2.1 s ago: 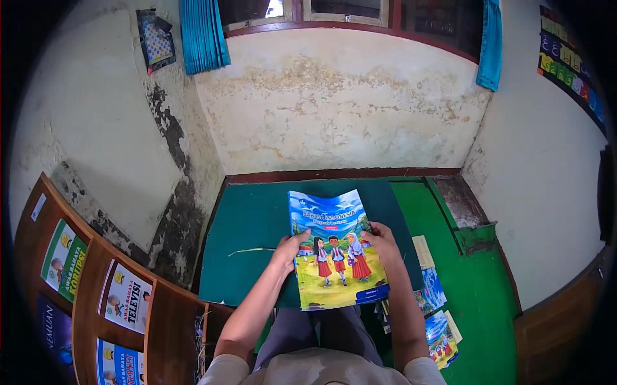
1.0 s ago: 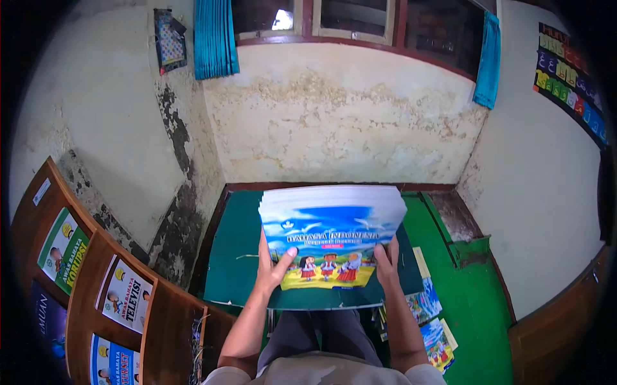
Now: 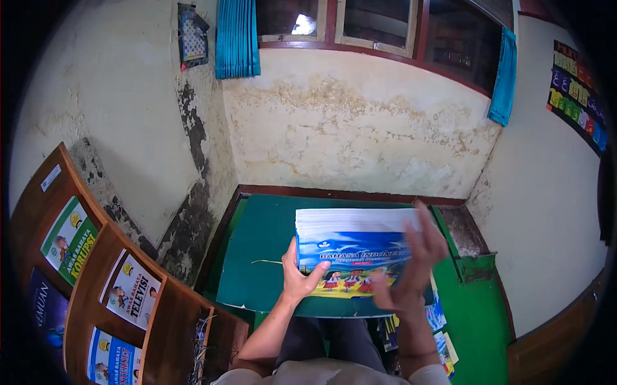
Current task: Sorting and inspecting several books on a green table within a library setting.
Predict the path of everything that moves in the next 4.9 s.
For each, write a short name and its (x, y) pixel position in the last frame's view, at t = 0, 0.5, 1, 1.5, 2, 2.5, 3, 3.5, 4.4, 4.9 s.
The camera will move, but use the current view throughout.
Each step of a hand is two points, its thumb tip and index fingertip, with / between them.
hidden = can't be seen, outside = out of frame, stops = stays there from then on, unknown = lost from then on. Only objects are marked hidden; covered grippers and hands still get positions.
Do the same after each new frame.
stack of Bahasa Indonesia textbooks: (355, 254) (379, 249) (370, 257) (364, 252) (361, 247) (356, 267) (363, 242) (368, 231) (375, 220) (375, 220)
left hand: (325, 262)/(312, 239) (320, 267)/(305, 241) (321, 259)/(310, 240) (315, 257)/(302, 236) (314, 248)/(307, 248) (323, 256)/(305, 269) (322, 265)/(298, 278) (318, 288)/(298, 296) (312, 306)/(296, 297) (280, 277)/(277, 283)
right hand: (379, 268)/(429, 217) (294, 245)/(312, 184) (413, 250)/(443, 218) (388, 262)/(389, 244) (384, 250)/(384, 243) (381, 260)/(379, 270) (377, 271)/(386, 281) (375, 283)/(380, 286) (386, 289)/(387, 291) (381, 276)/(380, 276)

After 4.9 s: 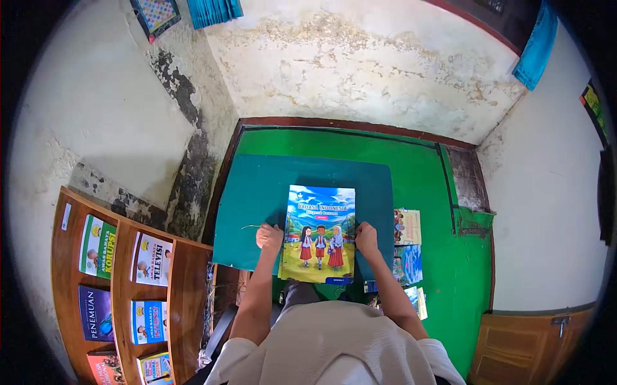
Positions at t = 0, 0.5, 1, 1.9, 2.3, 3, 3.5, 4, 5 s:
yellow-green string: (255, 226) (263, 224) (277, 209) (284, 196) (283, 201) (291, 197) (317, 199) (278, 196) (374, 220)
left hand: (270, 226)/(267, 232) (275, 233)/(275, 235) (282, 228)/(281, 230) (288, 217)/(286, 218) (288, 218)/(288, 219) (294, 207)/(296, 208) (314, 206)/(317, 207) (277, 204)/(282, 203) (332, 216)/(330, 204)
right hand: (359, 232)/(358, 232) (355, 229)/(356, 231) (350, 229)/(352, 230) (361, 222)/(362, 219) (367, 221)/(370, 222) (384, 218)/(386, 217) (370, 211)/(370, 216) (377, 212)/(375, 215) (374, 221)/(373, 225)

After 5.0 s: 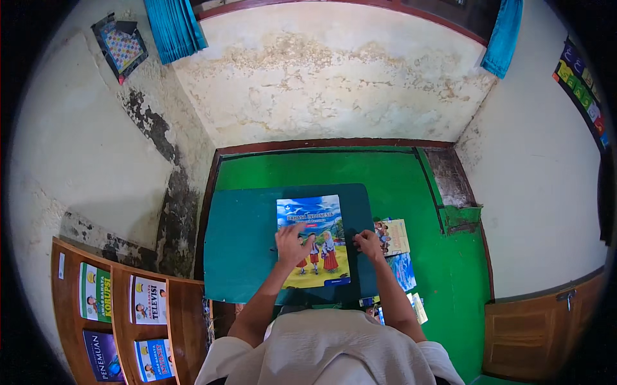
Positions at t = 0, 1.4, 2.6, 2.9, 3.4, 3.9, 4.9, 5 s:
yellow-green string: (353, 241) (356, 234) (366, 247) (371, 252) (363, 257) (376, 307) (294, 307) (288, 307)
left hand: (312, 240)/(310, 229) (305, 257)/(286, 244) (295, 267)/(272, 272) (292, 265)/(271, 268) (304, 269)/(275, 269) (376, 319)/(379, 317) (293, 308)/(288, 307) (286, 309)/(282, 309)
right hand: (357, 237)/(356, 241) (381, 210)/(381, 212) (380, 245)/(380, 245) (397, 245)/(396, 244) (432, 260)/(428, 260) (382, 314)/(380, 312) (303, 312)/(297, 307) (298, 314)/(290, 309)

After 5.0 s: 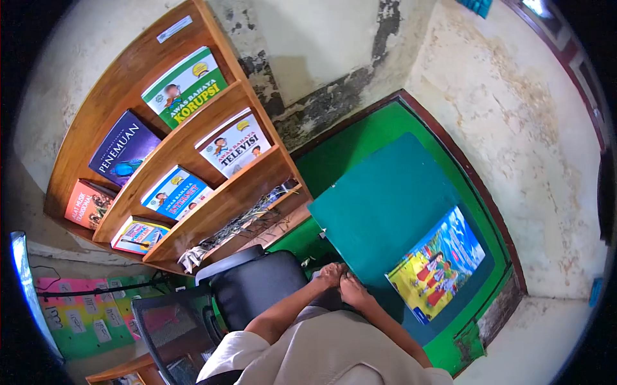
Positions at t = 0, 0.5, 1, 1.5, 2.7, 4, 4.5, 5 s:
yellow-green string: (343, 271) (300, 240) (273, 218) hidden hidden hidden hidden hidden
gray raffia string: hidden hidden hidden hidden (265, 198) (430, 195) (463, 252) (445, 285)
left hand: (339, 270)/(335, 266) (306, 241)/(304, 237) (280, 223)/(278, 220) (271, 221)/(268, 218) (261, 201)/(264, 197) (393, 184)/(391, 200) (439, 234)/(433, 242) (438, 282)/(432, 284)
right hand: (345, 286)/(344, 276) (307, 250)/(305, 239) (296, 239)/(295, 233) (291, 242)/(289, 236) (271, 200)/(270, 197) (468, 209)/(462, 214) (484, 278)/(482, 272) (449, 299)/(446, 296)

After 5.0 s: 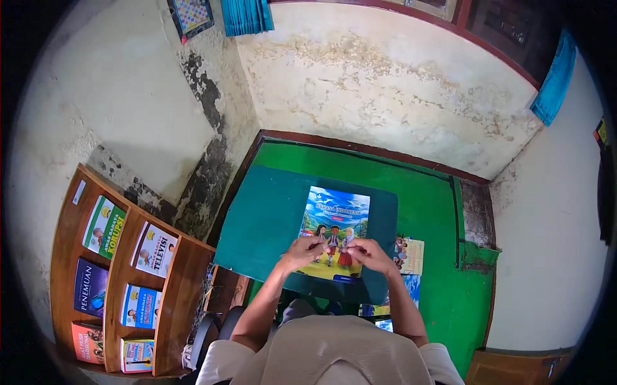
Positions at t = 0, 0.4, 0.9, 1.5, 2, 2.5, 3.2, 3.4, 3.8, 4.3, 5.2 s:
gray raffia string: (335, 245) (347, 243) (321, 182) (328, 191) (340, 193) (380, 245) (338, 242) (326, 240) (302, 238) (296, 241) (307, 252)
left hand: (326, 248)/(326, 253) (304, 248)/(309, 251) (303, 209)/(298, 206) (319, 214)/(308, 225) (325, 216)/(310, 222) (326, 219)/(312, 220) (324, 210)/(302, 212) (305, 217)/(291, 213) (297, 237)/(293, 240) (298, 244)/(292, 246) (312, 254)/(308, 254)
right hand: (351, 252)/(347, 252) (383, 237)/(380, 240) (343, 197)/(338, 187) (336, 203)/(335, 194) (352, 195)/(349, 198) (374, 222)/(361, 234) (356, 232)/(366, 247) (357, 235)/(367, 247) (365, 248)/(367, 254) (360, 255)/(360, 256) (375, 254)/(375, 256)

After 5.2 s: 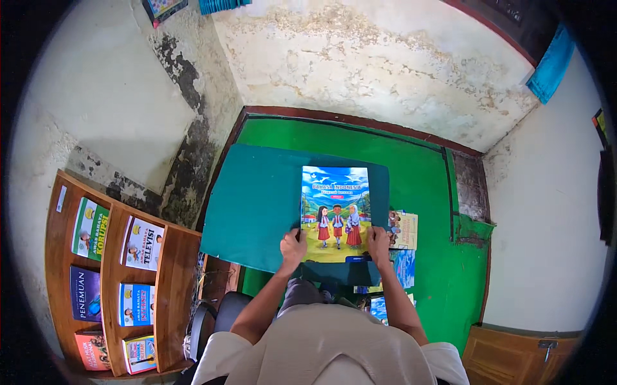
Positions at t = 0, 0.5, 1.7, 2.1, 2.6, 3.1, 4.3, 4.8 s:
gray raffia string: (299, 233) (299, 227) (286, 197) (281, 209) stops
left hand: (304, 234)/(300, 234) (300, 228)/(297, 229) (254, 204)/(258, 204) (226, 213)/(231, 211) (233, 196)/(239, 194) (300, 232)/(293, 220) (342, 254)/(354, 240) (340, 262)/(353, 243)
right hand: (370, 231)/(370, 233) (367, 233)/(366, 235) (380, 207)/(378, 210) (377, 214)/(379, 217) (413, 196)/(405, 194) (378, 234)/(395, 220) (332, 174)/(334, 165) (333, 175)/(334, 168)

